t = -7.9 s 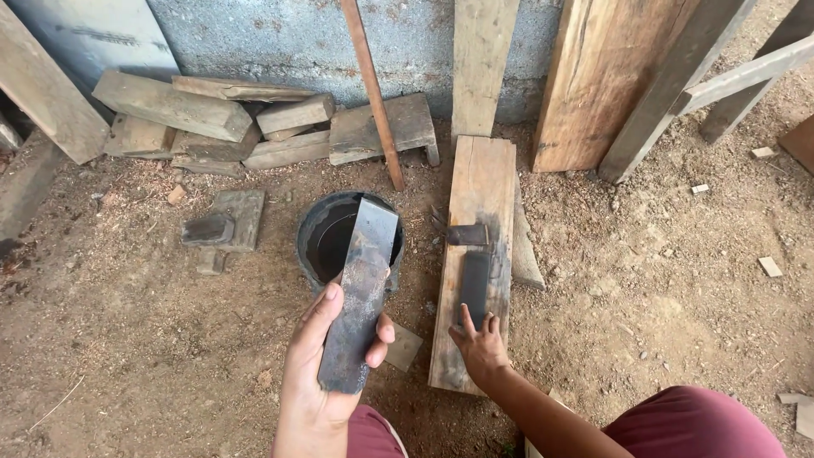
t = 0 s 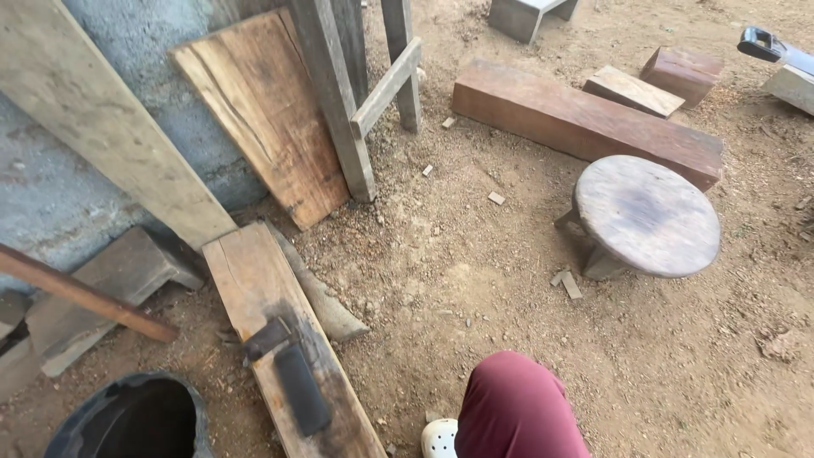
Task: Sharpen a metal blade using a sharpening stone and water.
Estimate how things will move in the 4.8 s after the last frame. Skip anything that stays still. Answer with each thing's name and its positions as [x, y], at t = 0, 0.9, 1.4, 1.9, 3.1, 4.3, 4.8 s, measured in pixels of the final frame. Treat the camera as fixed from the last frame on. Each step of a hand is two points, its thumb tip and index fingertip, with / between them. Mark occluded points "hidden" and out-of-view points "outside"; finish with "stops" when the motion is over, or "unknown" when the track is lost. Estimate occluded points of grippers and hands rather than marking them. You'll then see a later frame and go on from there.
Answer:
flat steel plane blade: hidden outside outside [175, 453] outside outside outside

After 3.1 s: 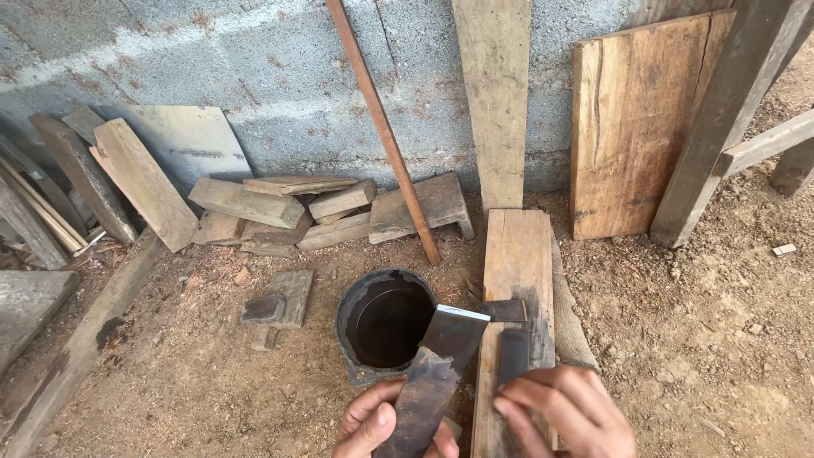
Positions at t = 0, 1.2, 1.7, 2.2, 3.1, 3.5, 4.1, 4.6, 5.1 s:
flat steel plane blade: [430, 384] [449, 395] [456, 394] [433, 391] [420, 383] [384, 375] [367, 382] [371, 384] [385, 387]
left hand: [389, 400]/[431, 381] [400, 410]/[434, 394] [410, 416]/[439, 406] [390, 410]/[419, 392] [376, 409]/[412, 392] [349, 392]/[390, 375] [335, 391]/[377, 372] [327, 394]/[371, 373] [334, 404]/[385, 380]
right hand: [499, 402]/[509, 392] [544, 367]/[522, 343] [534, 367]/[492, 335] [557, 358]/[519, 327] [564, 350]/[535, 305] [582, 323]/[539, 342] [551, 398]/[567, 398] [566, 403]/[556, 405] [564, 392]/[562, 400]

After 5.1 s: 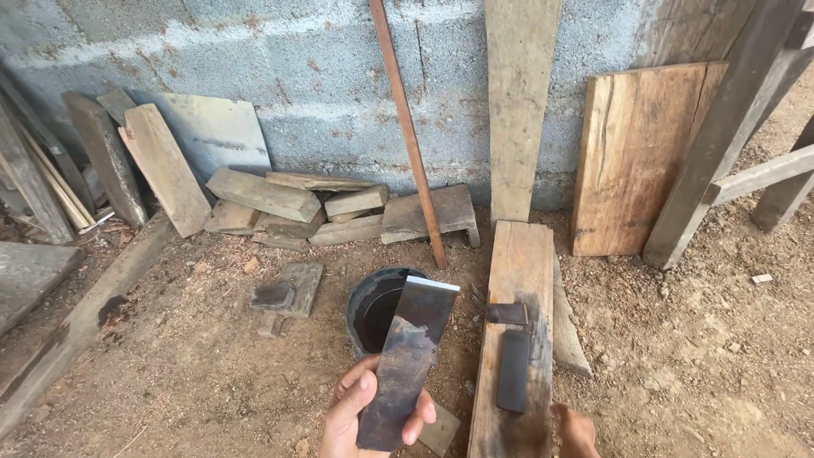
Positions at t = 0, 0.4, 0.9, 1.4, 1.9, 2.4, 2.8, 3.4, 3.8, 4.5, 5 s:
flat steel plane blade: [407, 363] [413, 330] [496, 362] [505, 368] [511, 378] [520, 397] [520, 397] [508, 377] [505, 379] [511, 368] [506, 380]
left hand: [368, 367]/[411, 353] [396, 348]/[419, 325] [508, 399]/[502, 371] [512, 416]/[502, 384] [487, 352]/[538, 343] [633, 322]/[609, 283] [522, 337]/[498, 304] [502, 423]/[475, 377] [483, 390]/[498, 388] [491, 377]/[502, 379] [505, 404]/[488, 387]
right hand: [554, 403]/[551, 411] [590, 304]/[583, 316] [662, 289]/[655, 283] [682, 297]/[672, 289] [654, 295]/[627, 281] [639, 315]/[598, 285] [749, 278]/[649, 258] [657, 278]/[637, 254] [715, 283]/[666, 261] [725, 284]/[674, 261] [725, 286]/[672, 264]

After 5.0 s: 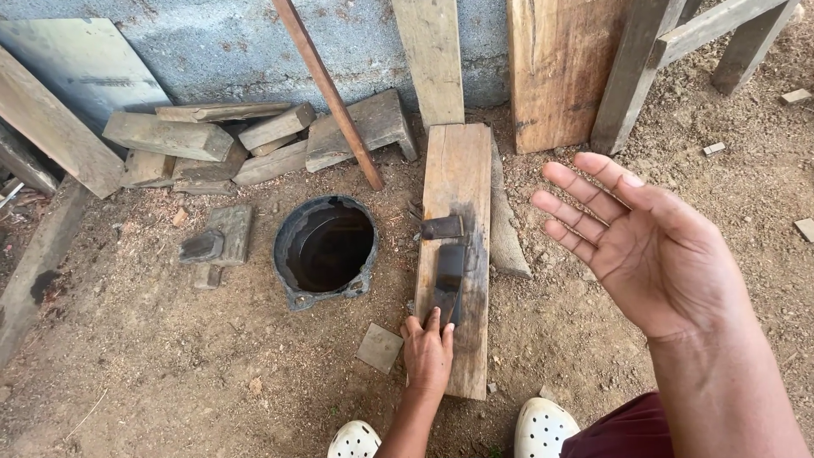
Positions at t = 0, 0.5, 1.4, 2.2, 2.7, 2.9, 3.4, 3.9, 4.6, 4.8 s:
flat steel plane blade: [444, 305] [445, 307] [430, 298] [446, 309] [445, 302] [443, 272] [445, 272] [445, 274] [443, 309] [443, 304]
left hand: [450, 326]/[434, 312] [458, 333]/[434, 311] [432, 318]/[431, 314] [456, 339]/[439, 317] [454, 330]/[438, 315] [454, 300]/[439, 288] [455, 302]/[441, 288] [454, 305]/[438, 289] [447, 337]/[438, 317] [452, 332]/[443, 311]
right hand: [626, 180]/[574, 159] [633, 184]/[577, 160] [638, 182]/[581, 159] [651, 176]/[591, 155] [656, 177]/[593, 156] [655, 176]/[595, 157] [653, 179]/[594, 158] [650, 180]/[590, 159] [642, 179]/[581, 159] [644, 182]/[579, 162]

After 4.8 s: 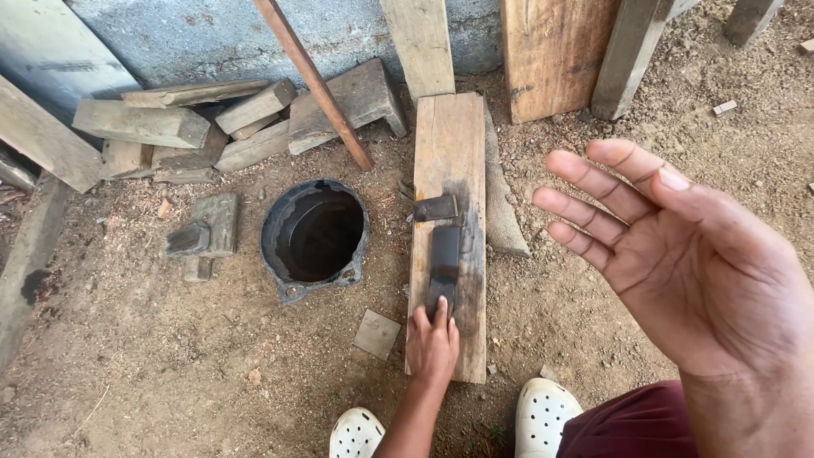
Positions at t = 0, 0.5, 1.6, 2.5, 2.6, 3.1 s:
flat steel plane blade: [441, 294] [439, 296] [441, 292] [442, 250] [435, 281] [438, 293]
left hand: [452, 321]/[443, 298] [448, 322]/[438, 301] [453, 319]/[443, 297] [447, 273]/[436, 258] [437, 276]/[441, 265] [442, 315]/[438, 304]

